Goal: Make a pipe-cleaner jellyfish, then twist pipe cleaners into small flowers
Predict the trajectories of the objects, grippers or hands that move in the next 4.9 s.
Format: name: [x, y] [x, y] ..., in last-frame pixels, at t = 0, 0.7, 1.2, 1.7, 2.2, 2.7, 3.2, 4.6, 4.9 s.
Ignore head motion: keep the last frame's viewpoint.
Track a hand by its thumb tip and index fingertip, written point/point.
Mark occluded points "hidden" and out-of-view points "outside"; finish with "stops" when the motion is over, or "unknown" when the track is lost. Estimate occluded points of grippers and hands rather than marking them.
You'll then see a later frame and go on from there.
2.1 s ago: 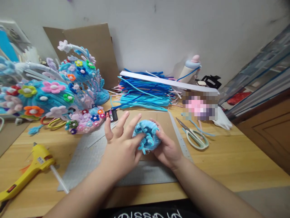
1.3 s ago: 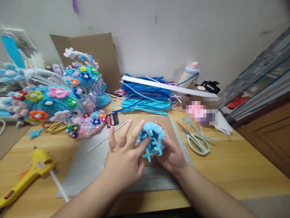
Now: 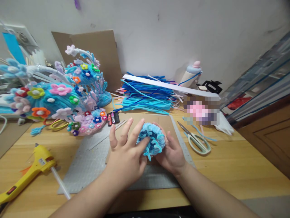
light blue pipe-cleaner jellyfish: [152, 139] [152, 140] [152, 141] [153, 139] [160, 135] [156, 141] stops
left hand: [146, 155]/[151, 141] [147, 156]/[152, 142] [147, 155]/[152, 142] [133, 144]/[139, 132] [132, 141]/[134, 128] [141, 147]/[151, 140] [139, 153]/[142, 137] [153, 163]/[152, 143] [153, 162]/[152, 143]
right hand: [166, 130]/[154, 124] [161, 132]/[155, 126] [161, 131]/[155, 126] [163, 128]/[151, 129] [166, 143]/[170, 124] [164, 146]/[163, 127] [169, 131]/[159, 125] [166, 132]/[156, 126] [165, 132]/[155, 126]

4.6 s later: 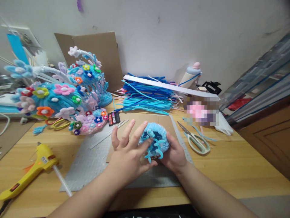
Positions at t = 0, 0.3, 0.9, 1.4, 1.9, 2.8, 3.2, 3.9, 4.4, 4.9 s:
left hand: [153, 161]/[152, 142] [153, 160]/[152, 142] [155, 160]/[152, 142] [153, 153]/[153, 143] [148, 145]/[150, 143] [151, 161]/[145, 125] [146, 157]/[141, 123] [143, 153]/[153, 142] [146, 155]/[152, 142] [145, 155]/[152, 142]
right hand: [166, 131]/[156, 126] [165, 131]/[155, 126] [164, 131]/[154, 126] [163, 128]/[151, 127] [161, 128]/[150, 128] [171, 125]/[156, 131] [170, 127]/[156, 129] [167, 131]/[159, 125] [165, 131]/[157, 126] [165, 132]/[156, 127]

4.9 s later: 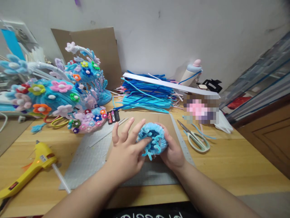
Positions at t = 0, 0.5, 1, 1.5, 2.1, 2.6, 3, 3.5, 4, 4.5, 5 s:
light blue pipe-cleaner jellyfish: [153, 139] [152, 139] [153, 137] [153, 138] [152, 139] [151, 140] [152, 139] [154, 137] [155, 135] [158, 134] [153, 137]
left hand: [144, 153]/[152, 141] [144, 153]/[152, 141] [132, 141]/[138, 134] [137, 133]/[136, 129] [138, 135]/[134, 134] [138, 133]/[135, 131] [135, 131]/[134, 129] [136, 131]/[135, 131] [145, 147]/[147, 145] [142, 141]/[145, 142] [157, 160]/[151, 140]
right hand: [165, 130]/[156, 125] [164, 130]/[156, 125] [165, 127]/[155, 125] [164, 127]/[155, 125] [163, 128]/[153, 125] [163, 129]/[153, 126] [164, 127]/[154, 126] [166, 127]/[155, 125] [169, 127]/[159, 122] [171, 125]/[161, 123] [165, 130]/[158, 123]

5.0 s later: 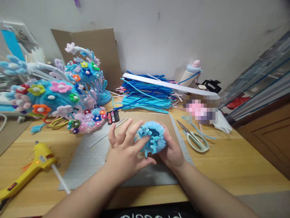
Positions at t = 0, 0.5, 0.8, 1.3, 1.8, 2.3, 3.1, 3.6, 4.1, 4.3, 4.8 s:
light blue pipe-cleaner jellyfish: [152, 137] [151, 138] [151, 139] [153, 136] [146, 144] [139, 157] [142, 155] stops
left hand: [156, 161]/[150, 140] [154, 156]/[151, 141] [151, 155]/[150, 141] [153, 154]/[142, 128] [146, 158]/[137, 122] [131, 174]/[129, 139] [138, 172]/[142, 156] [138, 174]/[141, 157] stops
right hand: [164, 130]/[157, 124] [164, 130]/[156, 124] [164, 131]/[156, 124] [164, 126]/[152, 126] [158, 136]/[147, 135] [150, 160]/[145, 146] [152, 146]/[151, 144] [153, 149]/[152, 150] [153, 150]/[150, 154] [154, 153]/[151, 159] [152, 149]/[149, 148]

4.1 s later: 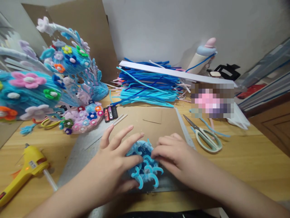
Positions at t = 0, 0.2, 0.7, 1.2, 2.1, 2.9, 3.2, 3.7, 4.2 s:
left hand: [140, 183]/[144, 164] [140, 184]/[144, 163] [142, 186]/[143, 164] [140, 185]/[143, 163] [141, 180]/[142, 160] [138, 171]/[142, 159] stops
right hand: [157, 155]/[154, 161] [159, 159]/[155, 166] [155, 155]/[152, 154] [152, 150]/[151, 154] [156, 129]/[150, 134] [162, 170]/[160, 181] [160, 179]/[157, 183] [159, 174]/[155, 176] [158, 174]/[152, 177]

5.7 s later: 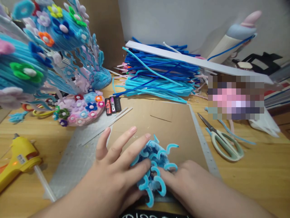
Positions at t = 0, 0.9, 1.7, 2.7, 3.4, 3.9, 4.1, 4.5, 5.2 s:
light blue pipe-cleaner jellyfish: [152, 165] [152, 165] [153, 165] [154, 166] [148, 167] [148, 171] [148, 170] [146, 170] [147, 165]
left hand: [150, 184]/[151, 166] [150, 184]/[152, 165] [152, 185]/[153, 166] [149, 187]/[153, 168] [136, 183]/[145, 168] [137, 187]/[145, 175] [137, 185]/[145, 174] [139, 190]/[145, 173] [131, 159]/[141, 142]
right hand: [166, 185]/[155, 182] [166, 183]/[157, 182] [168, 188]/[155, 185] [174, 152]/[163, 145] [165, 177]/[149, 146] [164, 185]/[150, 151] [163, 184]/[150, 151] [162, 188]/[148, 147] [164, 189]/[150, 138]

